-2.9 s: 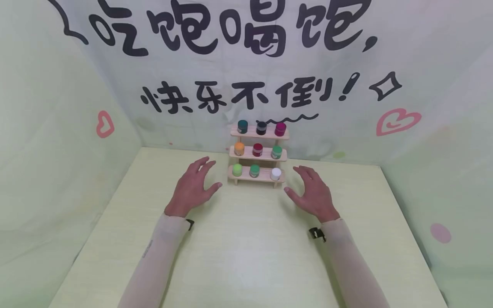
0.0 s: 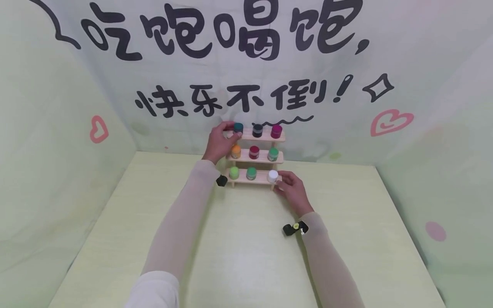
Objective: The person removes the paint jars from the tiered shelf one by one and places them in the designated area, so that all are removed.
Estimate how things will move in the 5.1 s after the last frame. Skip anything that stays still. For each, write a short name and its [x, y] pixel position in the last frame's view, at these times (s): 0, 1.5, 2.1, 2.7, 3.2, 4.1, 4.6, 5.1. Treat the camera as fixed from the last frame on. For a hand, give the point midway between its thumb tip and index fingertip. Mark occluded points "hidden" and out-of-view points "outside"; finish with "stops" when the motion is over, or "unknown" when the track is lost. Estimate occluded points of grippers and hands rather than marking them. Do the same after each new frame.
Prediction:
dark teal paint jar: [238, 128] [218, 154] [217, 176] [220, 194] [222, 201] [228, 208] [227, 205] [228, 204]
left hand: [239, 128] [219, 153] [218, 176] [221, 195] [222, 201] [228, 209] [229, 205] [228, 204]

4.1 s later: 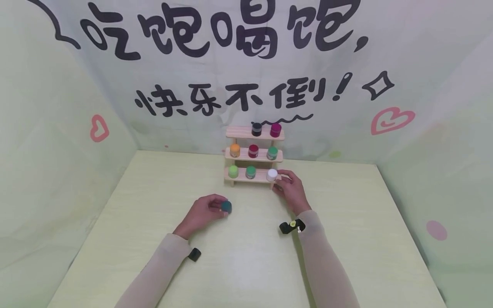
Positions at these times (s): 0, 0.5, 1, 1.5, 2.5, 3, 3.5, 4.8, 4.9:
left hand: [227, 208] [228, 204] [228, 203] [226, 200] [228, 171] [232, 153] [236, 139] [258, 128] [259, 128]

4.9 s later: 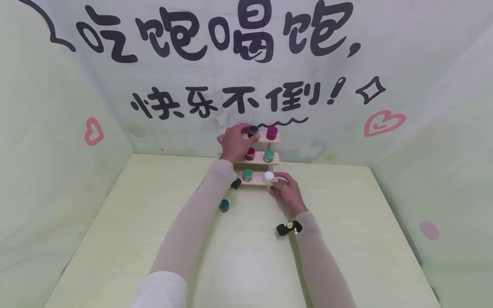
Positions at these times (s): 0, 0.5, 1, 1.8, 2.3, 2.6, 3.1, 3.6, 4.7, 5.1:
black paint jar: [253, 131] [252, 131] [248, 132] [241, 152] [240, 174] [239, 181] [241, 190] [243, 198] [244, 205] [244, 205]
left hand: [256, 130] [254, 131] [250, 131] [243, 152] [244, 176] [242, 182] [245, 191] [245, 200] [246, 208] [246, 206]

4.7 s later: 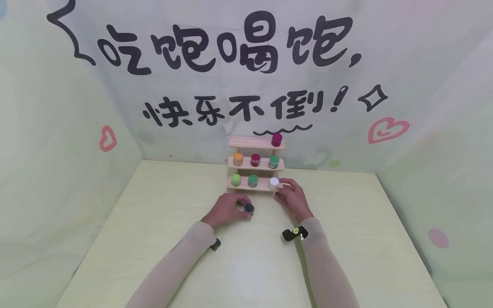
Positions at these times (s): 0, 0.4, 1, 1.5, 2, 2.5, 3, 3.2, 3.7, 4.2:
left hand: [252, 212] [252, 210] [252, 190] [257, 172] [265, 148] [270, 139] [279, 136] [280, 136] [280, 138] [275, 147]

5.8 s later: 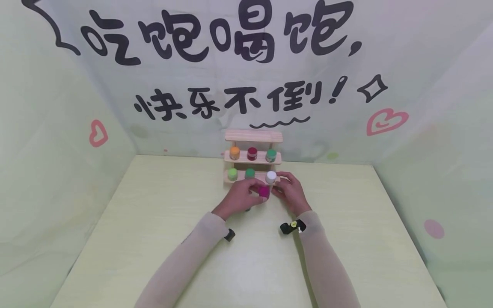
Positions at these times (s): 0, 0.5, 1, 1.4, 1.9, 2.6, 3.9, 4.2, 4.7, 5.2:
magenta paint jar: [264, 192] [264, 198] [263, 202] stops
left hand: [268, 193] [267, 201] [266, 205] [264, 203] [253, 189] [227, 177] stops
right hand: [277, 178] [277, 179] [277, 179] [276, 179] [277, 179] [277, 180] [282, 177] [284, 171] [280, 158] [272, 154]

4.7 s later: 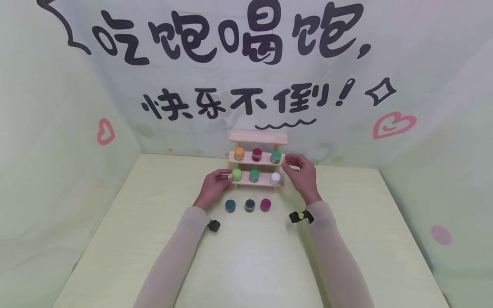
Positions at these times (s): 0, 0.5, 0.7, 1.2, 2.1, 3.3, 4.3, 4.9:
green paint jar: [276, 157] [276, 157] [276, 156] [278, 161] [267, 185] [232, 222] stops
right hand: [285, 160] [277, 155] [277, 154] [278, 158] [266, 184] [231, 223] [231, 223] [240, 207]

